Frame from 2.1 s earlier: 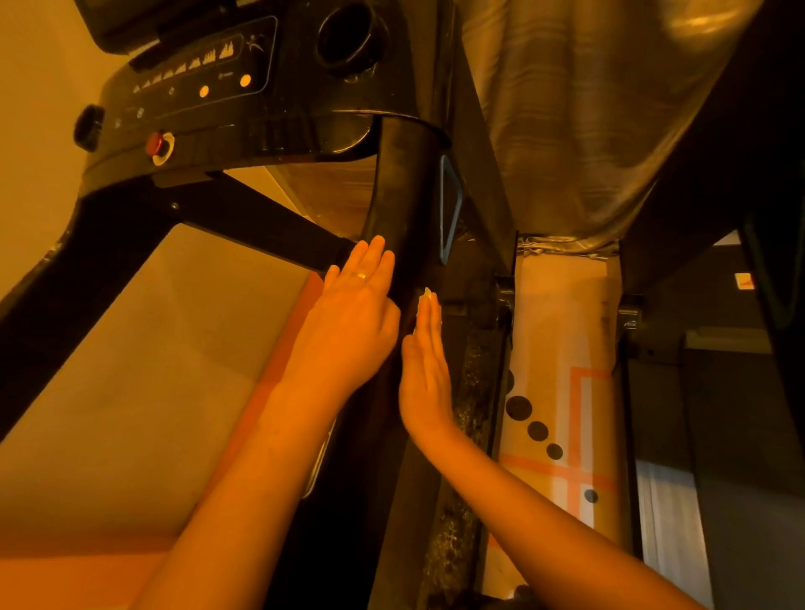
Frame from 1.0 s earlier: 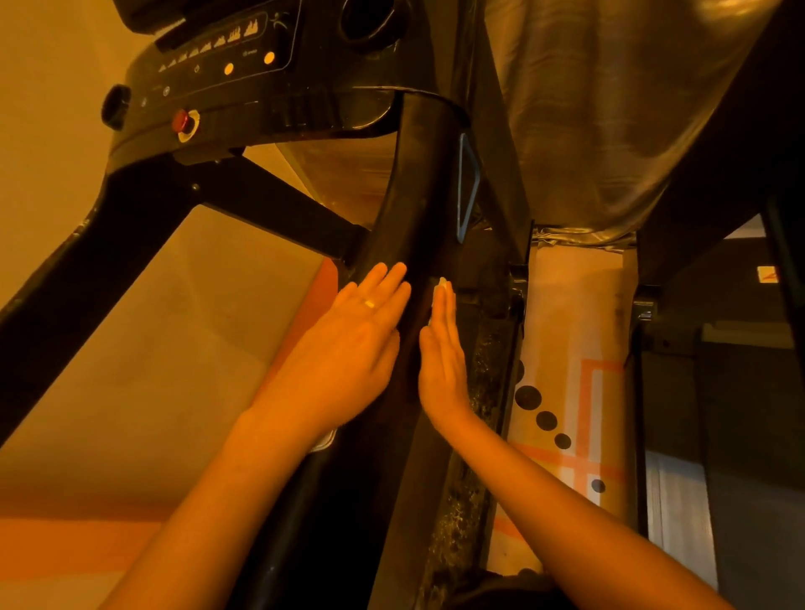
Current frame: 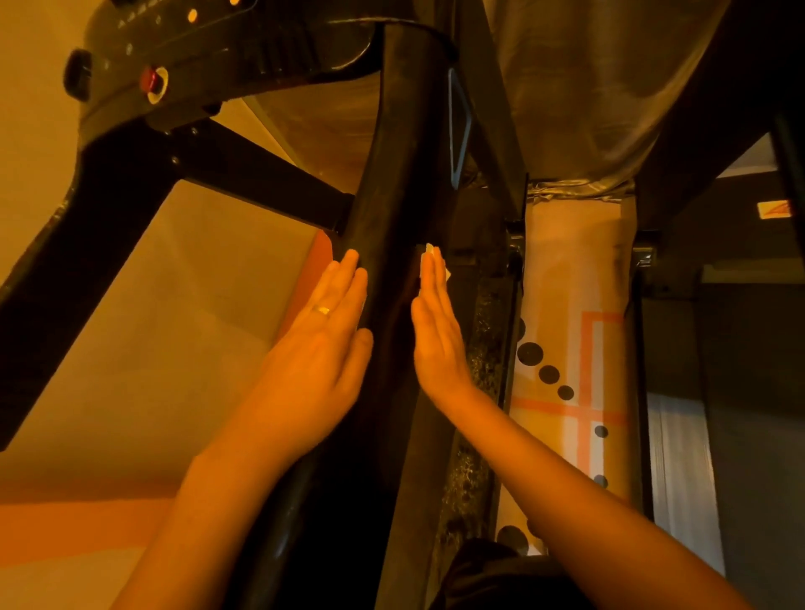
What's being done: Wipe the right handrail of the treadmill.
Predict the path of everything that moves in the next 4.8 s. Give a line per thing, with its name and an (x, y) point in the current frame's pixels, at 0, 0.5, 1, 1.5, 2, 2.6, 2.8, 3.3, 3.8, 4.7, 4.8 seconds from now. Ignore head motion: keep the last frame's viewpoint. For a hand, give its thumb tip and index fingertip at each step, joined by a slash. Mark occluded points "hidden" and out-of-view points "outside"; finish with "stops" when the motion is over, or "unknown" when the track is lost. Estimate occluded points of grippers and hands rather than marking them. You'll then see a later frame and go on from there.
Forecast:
small white wipe: (436, 260) (440, 272) (430, 303) (428, 309) (433, 298) (422, 359) (430, 323) (419, 376) (414, 387) (411, 399) (410, 419)
left hand: (370, 320)/(367, 253) (365, 325)/(364, 258) (365, 323)/(365, 260) (366, 321)/(365, 258) (351, 423)/(340, 339) (335, 433)/(338, 354) (334, 431)/(339, 353) (333, 426)/(340, 352) (323, 496)/(328, 415) stops
right hand: (418, 296)/(430, 256) (425, 307)/(441, 271) (414, 335)/(428, 296) (409, 348)/(427, 309) (417, 329)/(436, 294) (400, 387)/(420, 345) (410, 349)/(430, 311) (392, 399)/(416, 355) (391, 420)/(413, 375) (386, 438)/(410, 391) (378, 450)/(404, 401)

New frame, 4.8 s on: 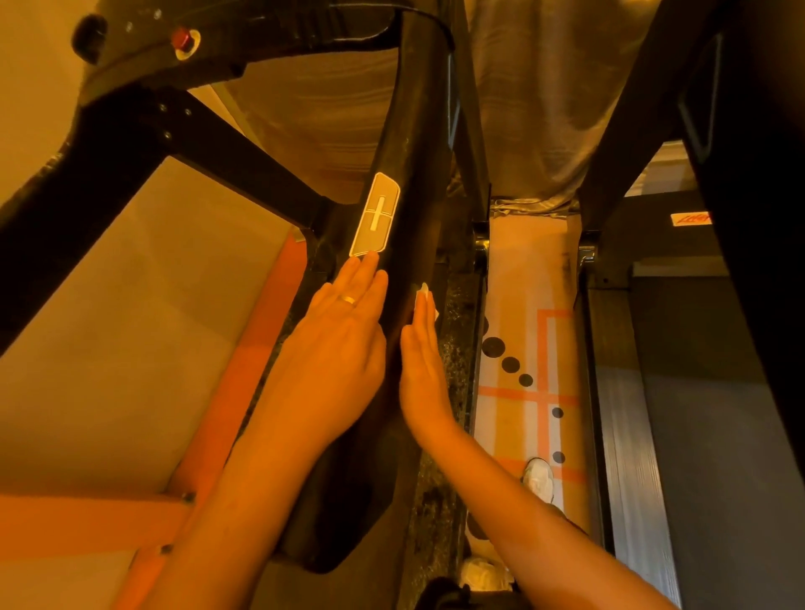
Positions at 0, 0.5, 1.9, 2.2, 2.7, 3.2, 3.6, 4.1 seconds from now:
small white wipe: (429, 299) (430, 305) (420, 349) (418, 380) (422, 364) (406, 440) (393, 496) (353, 379)
left hand: (379, 311)/(385, 252) (374, 311)/(384, 255) (343, 403)/(348, 337) (343, 401)/(345, 335) (344, 403)/(346, 338) (338, 408)/(345, 347) (334, 407)/(343, 348) (295, 469)/(297, 394)
right hand: (404, 321)/(422, 290) (402, 329)/(422, 292) (397, 385)/(416, 342) (388, 402)/(407, 355) (395, 388)/(412, 343) (376, 479)/(392, 420) (361, 546)/(380, 477) (352, 433)/(341, 366)

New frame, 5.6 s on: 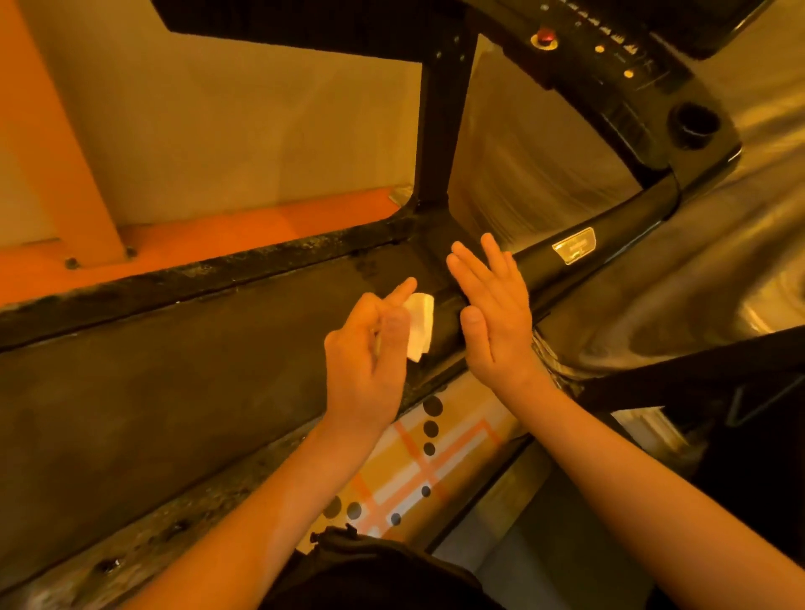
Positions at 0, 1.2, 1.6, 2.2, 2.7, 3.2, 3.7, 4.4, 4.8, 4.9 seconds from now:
small white wipe: (418, 325) (425, 352) (415, 380) (408, 393) (425, 321) (402, 318) (414, 312) (389, 226) (383, 150) (368, 134)
left hand: (405, 302)/(408, 325) (422, 362)/(397, 317) (416, 387)/(387, 353) (408, 397)/(380, 361) (422, 342)/(415, 301) (393, 324)/(393, 281) (403, 317)/(425, 281) (404, 229)/(423, 195) (399, 151)/(409, 121) (380, 135)/(392, 107)
right hand: (471, 294)/(455, 254) (466, 314)/(447, 276) (469, 317)/(450, 276) (470, 317)/(451, 276) (472, 317)/(451, 276) (472, 311)/(454, 271) (465, 308)/(458, 271) (470, 256)/(468, 224) (448, 193)/(461, 167) (436, 175)/(449, 150)

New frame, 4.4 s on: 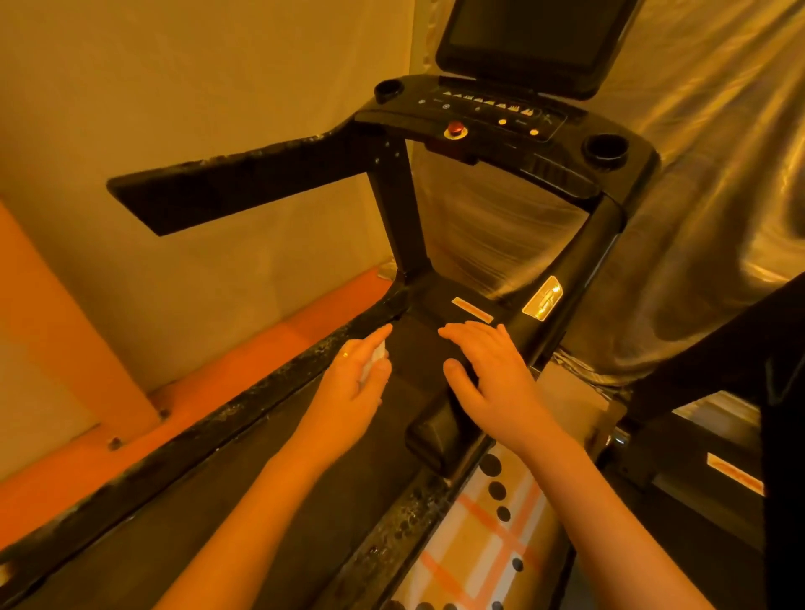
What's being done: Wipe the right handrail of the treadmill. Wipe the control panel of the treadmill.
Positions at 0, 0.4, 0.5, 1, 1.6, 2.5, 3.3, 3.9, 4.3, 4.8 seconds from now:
small white wipe: (375, 358) (351, 296) (336, 283) (288, 177) (308, 79) (392, 62) (388, 74) (393, 80) (390, 87) (381, 90)
left hand: (387, 357)/(394, 323) (363, 294)/(364, 264) (345, 282)/(347, 255) (290, 177)/(305, 163) (311, 77)/(325, 74) (394, 62)/(402, 55) (386, 71)/(393, 70) (389, 83)/(395, 75) (383, 90)/(391, 82) (377, 95)/(383, 84)
right hand: (450, 358)/(439, 330) (415, 308)/(418, 279) (400, 295)/(404, 268) (326, 179)/(343, 177) (378, 101)/(392, 98) (422, 77)/(430, 74) (414, 93)/(424, 88) stops

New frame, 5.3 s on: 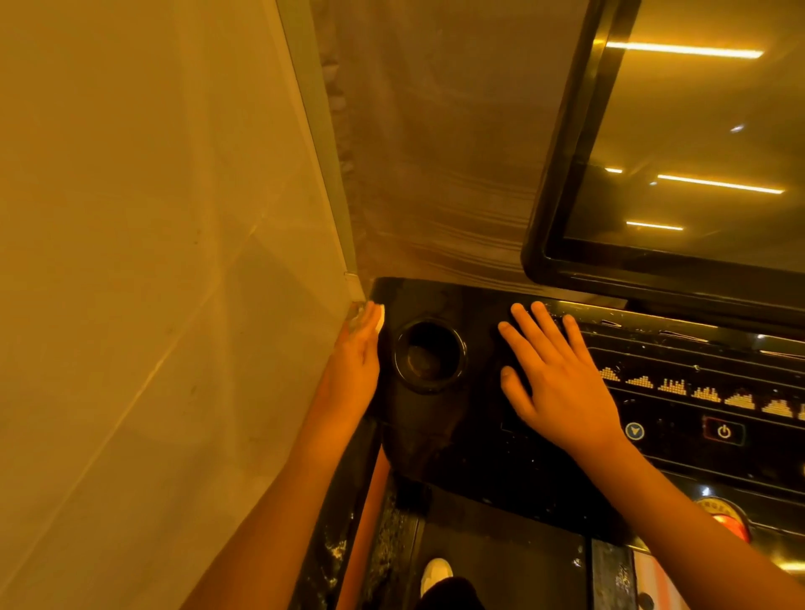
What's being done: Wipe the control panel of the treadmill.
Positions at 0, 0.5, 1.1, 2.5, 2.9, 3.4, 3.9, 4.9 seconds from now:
small white wipe: (377, 317) (383, 287) (382, 316) (396, 295) (392, 326) (399, 303) (385, 346) (383, 386)
left hand: (375, 331)/(379, 300) (376, 302)/(380, 274) (378, 332)/(377, 299) (387, 311)/(395, 278) (376, 350)/(395, 309) (385, 322)/(398, 288) (382, 360)/(386, 330) (378, 402)/(389, 369)

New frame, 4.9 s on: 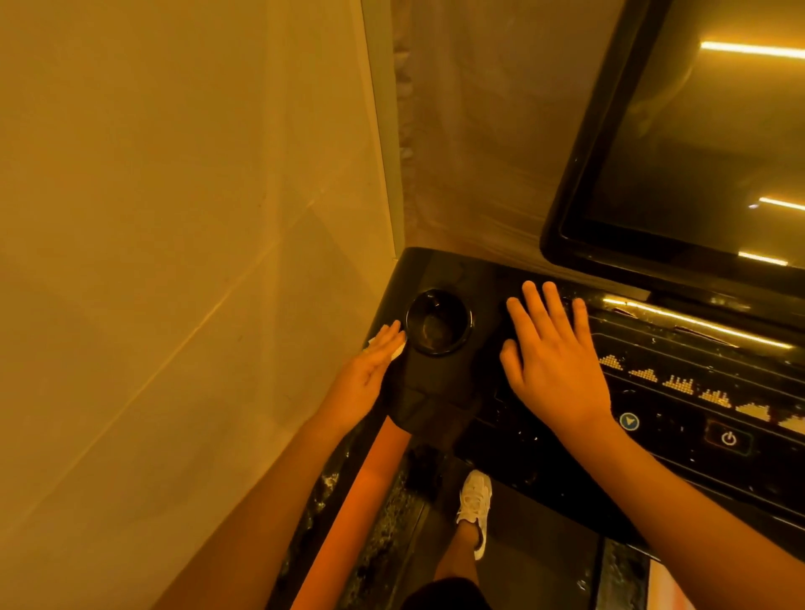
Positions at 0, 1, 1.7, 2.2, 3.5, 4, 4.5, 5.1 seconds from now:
small white wipe: (394, 345) (428, 273) (424, 274) (393, 356) (417, 381) (437, 387) (455, 386) (476, 369)
left hand: (387, 359)/(401, 330) (450, 292)/(441, 262) (424, 286)/(426, 262) (409, 371)/(402, 332) (443, 396)/(422, 353) (472, 412)/(445, 361) (479, 414)/(470, 361) (454, 400)/(451, 349)

